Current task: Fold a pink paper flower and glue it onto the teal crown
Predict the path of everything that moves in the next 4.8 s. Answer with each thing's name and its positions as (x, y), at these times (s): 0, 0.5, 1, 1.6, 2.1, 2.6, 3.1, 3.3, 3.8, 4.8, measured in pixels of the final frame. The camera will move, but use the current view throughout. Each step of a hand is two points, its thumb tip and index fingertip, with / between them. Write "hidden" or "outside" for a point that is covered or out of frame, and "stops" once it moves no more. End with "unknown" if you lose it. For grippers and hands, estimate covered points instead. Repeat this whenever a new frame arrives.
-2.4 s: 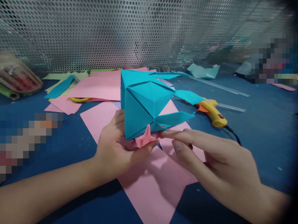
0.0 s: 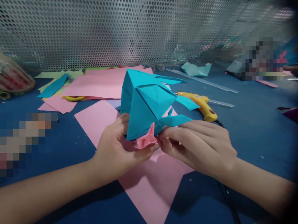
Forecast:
teal paper crown with pink flowers: (147, 105) (146, 101) (145, 101) (147, 100) (147, 100) (146, 97) (136, 95) (138, 92) (144, 90) (145, 92)
left hand: (160, 143)/(152, 141) (156, 136)/(149, 133) (155, 134)/(149, 134) (156, 138)/(152, 136) (159, 136)/(154, 131) (155, 125)/(152, 120) (114, 84)/(133, 71) (122, 89)/(130, 78) (129, 109)/(134, 106) (132, 107)/(134, 106)
right hand: (162, 132)/(161, 138) (168, 131)/(167, 142) (171, 195)/(181, 192) (154, 185)/(156, 176) (160, 134)/(165, 129) (166, 128)/(163, 121) (150, 141)/(143, 141) (157, 125)/(140, 128) (168, 100)/(176, 115) (157, 106)/(159, 112)

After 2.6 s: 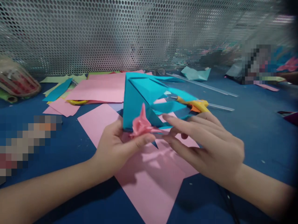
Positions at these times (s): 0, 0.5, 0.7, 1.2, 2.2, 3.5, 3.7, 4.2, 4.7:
teal paper crown with pink flowers: (147, 103) (138, 100) (141, 97) (146, 95) (147, 96) (138, 108) (139, 109) (124, 92) (112, 77)
left hand: (155, 129)/(153, 124) (118, 91)/(135, 79) (124, 95)/(132, 87) (131, 113)/(135, 110) (134, 111)/(135, 110) (159, 144)/(156, 126) (159, 143)/(157, 128) (140, 113)/(137, 111) (115, 101)/(106, 98)
right hand: (167, 132)/(163, 125) (150, 144)/(144, 144) (157, 129)/(141, 131) (168, 105)/(176, 119) (158, 110)/(160, 116) (158, 129)/(163, 133) (158, 131)/(163, 134) (162, 126)/(154, 117) (152, 136)/(144, 137)

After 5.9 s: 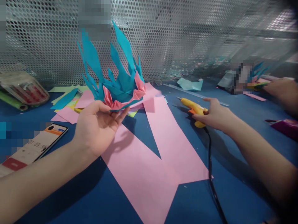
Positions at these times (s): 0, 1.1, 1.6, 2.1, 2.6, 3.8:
teal paper crown with pink flowers: (116, 81) hidden (112, 91) stops
wide pink paper sheet: (135, 165) (135, 165) (135, 165) (131, 160) (124, 145) (105, 162)

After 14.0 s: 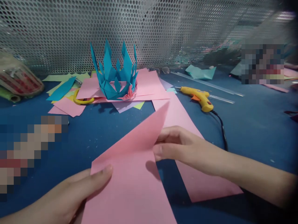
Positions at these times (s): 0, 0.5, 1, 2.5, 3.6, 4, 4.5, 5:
wide pink paper sheet: (130, 177) (147, 183) (146, 183) (134, 174) (136, 173) (136, 174) (136, 175) (137, 177)
right hand: (150, 156)/(157, 157) (151, 138)/(147, 143) (148, 153)/(136, 150) (145, 178)/(124, 163) (149, 180)/(132, 162) (147, 178)/(132, 160) (146, 175)/(129, 157) (146, 183)/(126, 157)

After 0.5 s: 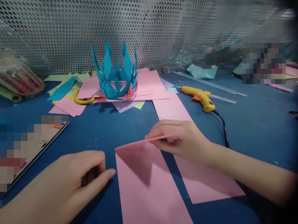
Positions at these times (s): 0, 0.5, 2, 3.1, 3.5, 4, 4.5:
wide pink paper sheet: (147, 184) (146, 183) (134, 175) (136, 173) (136, 174) (136, 175) (137, 177)
right hand: (151, 138)/(147, 143) (148, 153)/(136, 150) (145, 179)/(124, 163) (149, 180)/(132, 161) (147, 178)/(132, 160) (146, 175)/(129, 157) (146, 184)/(126, 157)

